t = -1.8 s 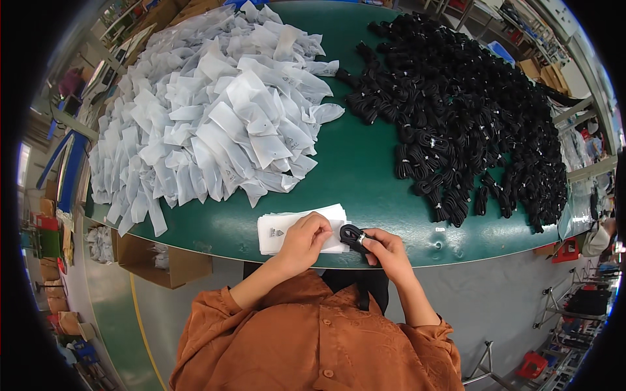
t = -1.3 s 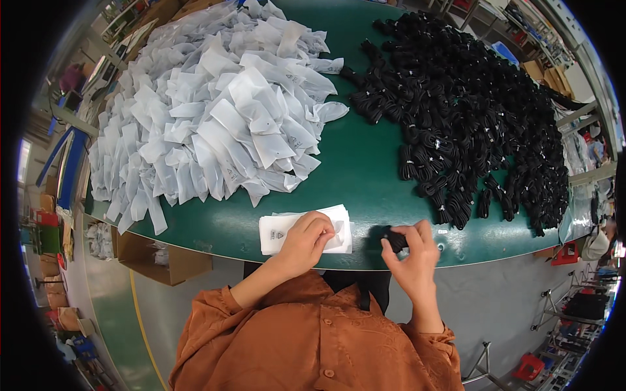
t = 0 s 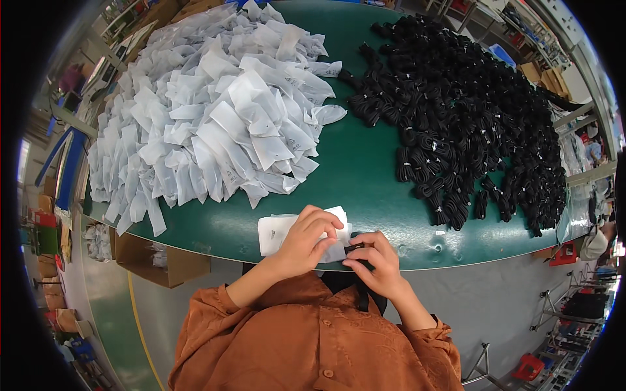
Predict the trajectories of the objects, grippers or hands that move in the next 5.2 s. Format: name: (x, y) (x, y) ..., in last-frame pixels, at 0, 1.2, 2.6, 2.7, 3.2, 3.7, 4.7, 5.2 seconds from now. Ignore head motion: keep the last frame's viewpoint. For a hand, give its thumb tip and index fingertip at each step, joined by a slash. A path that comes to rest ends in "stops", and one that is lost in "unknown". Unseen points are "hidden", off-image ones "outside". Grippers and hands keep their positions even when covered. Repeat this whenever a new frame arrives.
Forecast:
translucent white bag: (308, 238) (263, 92) (252, 104) (252, 104) hidden hidden hidden hidden
coiled black cable: hidden (407, 162) (359, 244) (355, 237) hidden hidden hidden hidden
translucent white bag: hidden (307, 233) (312, 216) (319, 226) (264, 107) (295, 145) stops
coiled black cable: hidden hidden hidden hidden (411, 168) (366, 234) (366, 245) (329, 177)
translucent white bag: hidden hidden hidden hidden (307, 233) (300, 232) (323, 218) (325, 178)
left hand: (335, 240)/(331, 238) (272, 145)/(271, 131) (340, 245)/(340, 242) (345, 236)/(338, 235) (275, 142)/(267, 120) (333, 240)/(333, 237) (345, 251)/(344, 248) (310, 154)/(313, 155)
right hand: (344, 258)/(355, 251) (397, 172)/(411, 160) (351, 250)/(358, 232) (351, 246)/(360, 226) (411, 178)/(418, 166) (373, 236)/(365, 230) (358, 250)/(366, 236) (367, 212)/(371, 193)

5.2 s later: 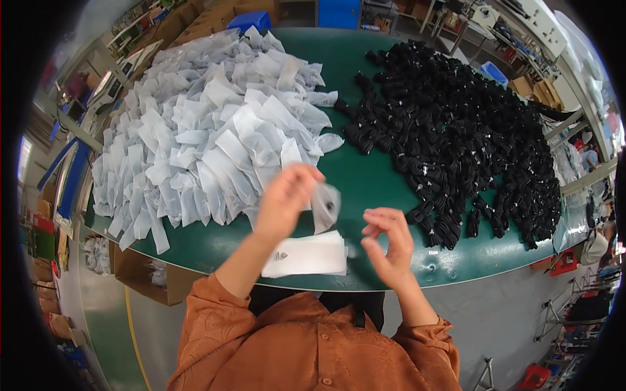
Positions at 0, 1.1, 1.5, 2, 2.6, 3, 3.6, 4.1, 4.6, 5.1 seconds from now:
coiled black cable: hidden (372, 132) (378, 156) (370, 248) (355, 275) (350, 275) hidden hidden hidden hidden
translucent white bag: (305, 255) (305, 255) (305, 255) (300, 257) (311, 253) (314, 264) (249, 145) (252, 169) stops
coiled black cable: hidden hidden hidden (423, 220) (423, 220) (423, 220) (419, 213) (367, 249) (365, 260) (353, 272)
left hand: (310, 184)/(312, 185) (310, 150)/(322, 131) (330, 238)/(330, 225) (338, 259)/(335, 255) (332, 266)/(332, 265) (332, 265)/(328, 263) (223, 131)/(227, 125) (336, 264)/(337, 255) (335, 259)/(334, 257) (333, 264)/(334, 262)
right hand: (362, 237)/(367, 219) (369, 158)/(363, 136) (378, 159)/(379, 148) (372, 256)/(378, 245) (356, 281)/(354, 265) (345, 281)/(345, 266) (419, 220)/(420, 200) (367, 251)/(370, 236) (364, 265)/(368, 251) (359, 269)/(350, 267)

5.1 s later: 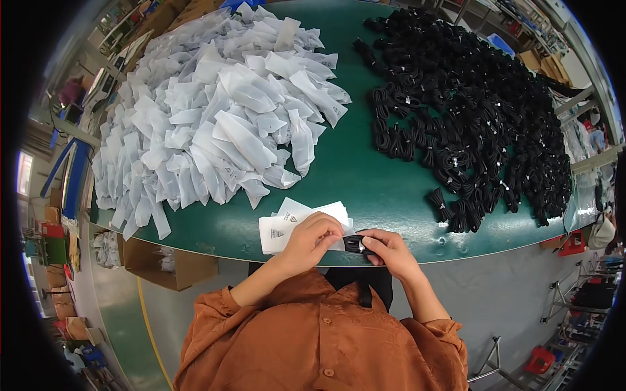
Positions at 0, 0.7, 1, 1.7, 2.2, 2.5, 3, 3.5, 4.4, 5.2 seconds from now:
translucent white bag: (309, 221) (320, 231) (318, 197) (271, 136) stops
coiled black cable: (439, 205) (439, 205) (439, 205) (378, 227) (355, 244) (363, 240) (357, 246) (348, 251) (359, 244) (356, 242)
translucent white bag: hidden hidden hidden (300, 230) (299, 230) (299, 232) (307, 219) (297, 220) (293, 223) (301, 218)
left hand: (336, 236)/(337, 234) (343, 240)/(333, 237) (294, 180)/(299, 175) (336, 232)/(334, 229) (331, 231)/(329, 231) (330, 230)/(327, 228) (334, 243)/(335, 241) (328, 235)/(329, 232) stops
right hand: (364, 240)/(354, 239) (349, 249)/(360, 234) (372, 231)/(379, 218) (384, 233)/(389, 221) (365, 253)/(356, 241) (371, 250)/(364, 237) (360, 251)/(359, 238) (349, 257)/(351, 244) (361, 252)/(363, 237) (360, 248)/(360, 241)

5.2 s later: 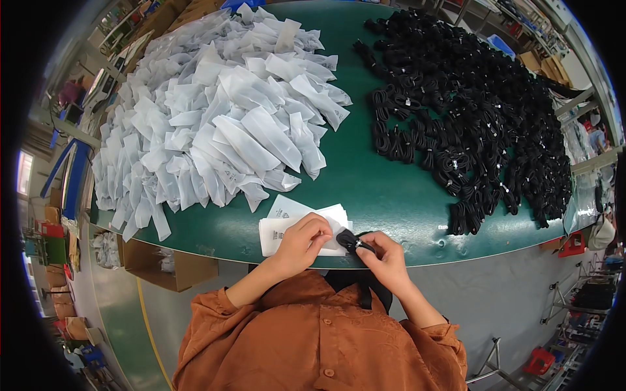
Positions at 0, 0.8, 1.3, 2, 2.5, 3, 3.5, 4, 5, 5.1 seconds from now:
coiled black cable: (356, 244) (353, 254) (350, 255) (297, 136) hidden hidden hidden hidden hidden hidden
translucent white bag: (301, 220) (308, 214) (306, 229) (283, 134) (236, 108) stops
coiled black cable: hidden hidden (458, 220) (455, 217) (431, 217) (368, 235) (359, 250) (341, 222) hidden hidden
translucent white bag: hidden hidden hidden (305, 232) (305, 232) (301, 232) (306, 237) (325, 222) (213, 131) (213, 131)
left hand: (328, 237)/(328, 235) (330, 243)/(330, 241) (332, 232)/(327, 231) (272, 118)/(276, 124) (291, 185)/(293, 174) (335, 240)/(334, 237) (335, 242)/(335, 241) (320, 216)/(318, 215) (338, 244)/(337, 238) (338, 243)/(337, 239)
right hand: (360, 250)/(360, 243) (353, 258)/(352, 242) (344, 256)/(351, 248) (452, 212)/(463, 210) (428, 221)/(442, 207) (368, 238)/(374, 223) (353, 255)/(354, 239) (381, 237)/(388, 226) (386, 231)/(395, 220) (381, 234)/(391, 222)

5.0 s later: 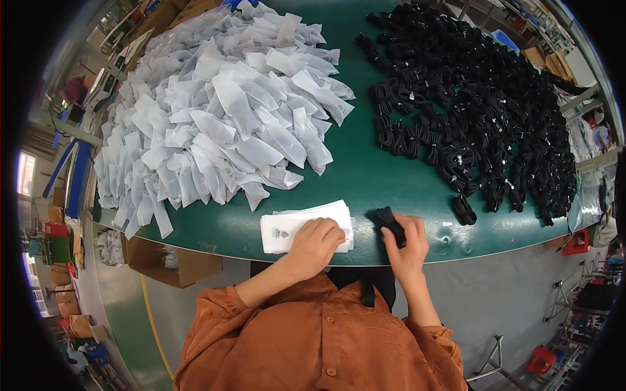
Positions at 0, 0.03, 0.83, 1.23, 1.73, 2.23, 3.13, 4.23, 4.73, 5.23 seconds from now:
coiled black cable: (389, 226) (385, 228) (361, 249) hidden hidden hidden hidden hidden hidden hidden
translucent white bag: (303, 229) (303, 229) (313, 236) (268, 160) (258, 134) (258, 134) (258, 134) hidden hidden hidden
coiled black cable: (464, 210) (464, 210) (464, 210) (464, 210) (414, 221) (358, 243) (353, 221) hidden hidden hidden
translucent white bag: hidden hidden hidden (306, 230) (303, 230) (306, 232) (333, 220) (269, 139) stops
coiled black cable: hidden hidden hidden hidden hidden hidden hidden (364, 239) (361, 247) (400, 245)
left hand: (341, 241)/(340, 235) (340, 240)/(339, 236) (337, 240)/(336, 238) (242, 141)/(245, 126) (341, 241)/(341, 235) (333, 234)/(332, 233) (321, 206)/(321, 205) (333, 233)/(331, 231) (333, 236)/(332, 234) (330, 231)/(332, 229)
right hand: (389, 228)/(399, 216) (384, 231)/(394, 219) (349, 257)/(354, 242) (437, 212)/(447, 202) (408, 227)/(422, 215) (361, 250)/(361, 237) (366, 222)/(372, 219) (366, 246)/(369, 233) (360, 252)/(360, 239) (385, 243)/(396, 230)

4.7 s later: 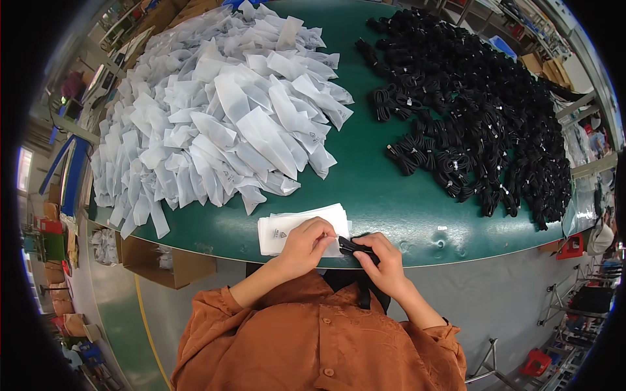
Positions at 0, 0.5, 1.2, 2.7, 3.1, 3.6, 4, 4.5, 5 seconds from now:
coiled black cable: (358, 249) (397, 248) (356, 240) hidden hidden hidden hidden hidden hidden
translucent white bag: (300, 234) (300, 232) (303, 233) (250, 109) (254, 117) (254, 117) (254, 117) (254, 117) hidden
coiled black cable: hidden hidden hidden (405, 154) (385, 203) (365, 239) (363, 240) (358, 245) hidden
translucent white bag: hidden hidden hidden (306, 230) (300, 231) (300, 231) (301, 231) (312, 223) (273, 146)
left hand: (329, 238)/(329, 236) (327, 233)/(329, 231) (328, 229)/(327, 228) (226, 126)/(220, 107) (339, 248)/(338, 240) (334, 238)/(333, 234) (332, 236)/(330, 234) (339, 251)/(339, 247) (251, 122)/(259, 112)
right hand: (356, 255)/(356, 241) (381, 246)/(393, 232) (355, 250)/(360, 236) (394, 165)/(404, 153) (382, 210)/(387, 199) (365, 247)/(371, 234) (365, 247)/(369, 234) (355, 254)/(357, 243) (404, 169)/(410, 151)

